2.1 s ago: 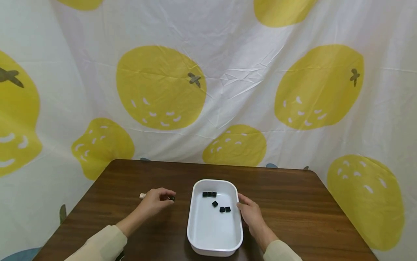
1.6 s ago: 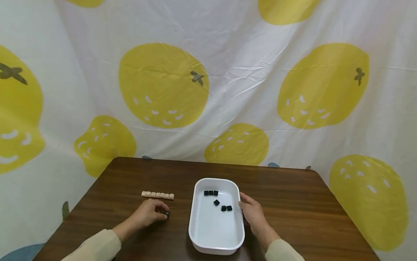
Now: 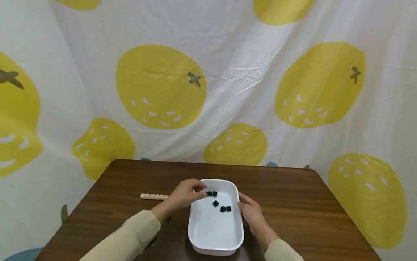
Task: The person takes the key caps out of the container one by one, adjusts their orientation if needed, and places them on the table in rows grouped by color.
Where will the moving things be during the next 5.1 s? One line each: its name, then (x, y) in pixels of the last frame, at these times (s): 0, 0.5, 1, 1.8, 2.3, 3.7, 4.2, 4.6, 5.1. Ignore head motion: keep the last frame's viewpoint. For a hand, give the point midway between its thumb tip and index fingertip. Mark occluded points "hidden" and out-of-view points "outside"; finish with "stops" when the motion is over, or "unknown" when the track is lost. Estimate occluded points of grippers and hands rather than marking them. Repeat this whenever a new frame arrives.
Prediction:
black key cap: (223, 209) (223, 209) (223, 209) (223, 198) (222, 211) (222, 203) (221, 200) stops
left hand: (209, 188) (225, 200) (226, 205) (226, 195) (219, 195) (222, 202) (223, 199) stops

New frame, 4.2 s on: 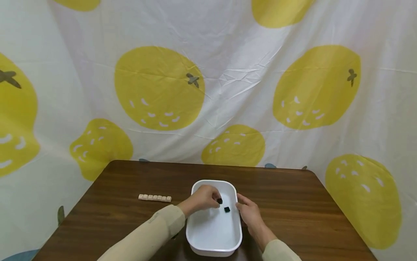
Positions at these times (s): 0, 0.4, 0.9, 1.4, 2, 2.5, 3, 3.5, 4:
black key cap: (220, 201) (219, 200) (220, 199) (220, 195) (217, 193) (218, 192) (219, 194) (217, 215) (218, 213)
left hand: (221, 200) (221, 198) (223, 198) (222, 196) (220, 192) (221, 189) (220, 195) (216, 211) (220, 210)

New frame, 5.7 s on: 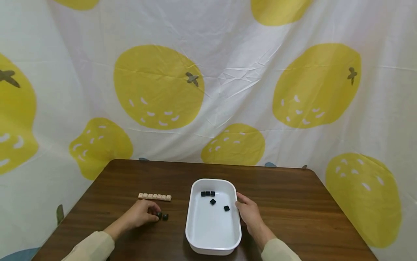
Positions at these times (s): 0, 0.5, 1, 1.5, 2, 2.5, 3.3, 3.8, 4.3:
black key cap: (227, 208) (227, 208) (227, 208) (227, 208) (227, 208) (227, 208) (223, 204) (221, 201) (220, 199)
left hand: (165, 211) (166, 212) (167, 211) (191, 190) (226, 194) (228, 204) (223, 201) (221, 199) (223, 196)

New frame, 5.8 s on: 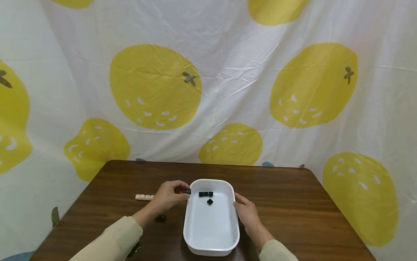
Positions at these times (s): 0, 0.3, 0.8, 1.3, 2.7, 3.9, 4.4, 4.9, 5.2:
black key cap: (188, 191) (167, 196) (148, 205) (150, 215) hidden (153, 217) stops
black key cap: (210, 202) (210, 202) (210, 202) (210, 202) (210, 202) (213, 201) (215, 203) (217, 198) (217, 196)
left hand: (193, 189) (174, 193) (156, 201) (157, 212) (192, 189) (213, 197) (213, 200) (217, 196) (217, 194)

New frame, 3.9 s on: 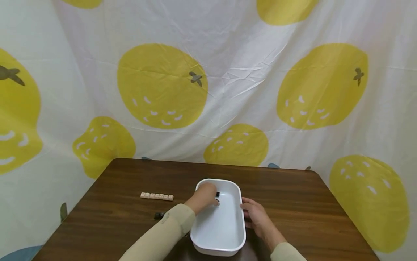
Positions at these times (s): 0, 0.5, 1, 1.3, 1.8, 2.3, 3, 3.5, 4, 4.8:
black key cap: (217, 202) (219, 203) (221, 198) (222, 197) (220, 194) (217, 192) (217, 193) (215, 192) (193, 188) (148, 210)
left hand: (217, 197) (217, 200) (221, 196) (221, 195) (222, 192) (222, 190) (219, 191) (218, 188) (198, 186) (155, 207)

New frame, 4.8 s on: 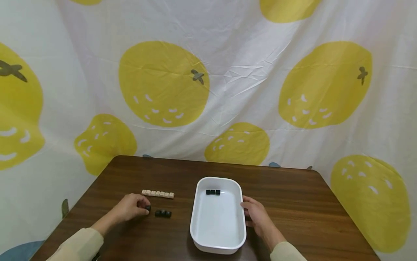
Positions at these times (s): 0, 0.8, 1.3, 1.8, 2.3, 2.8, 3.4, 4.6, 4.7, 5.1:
left hand: (156, 205) (160, 208) (164, 197) (204, 182) (223, 187) (218, 192) (221, 196) (224, 189) stops

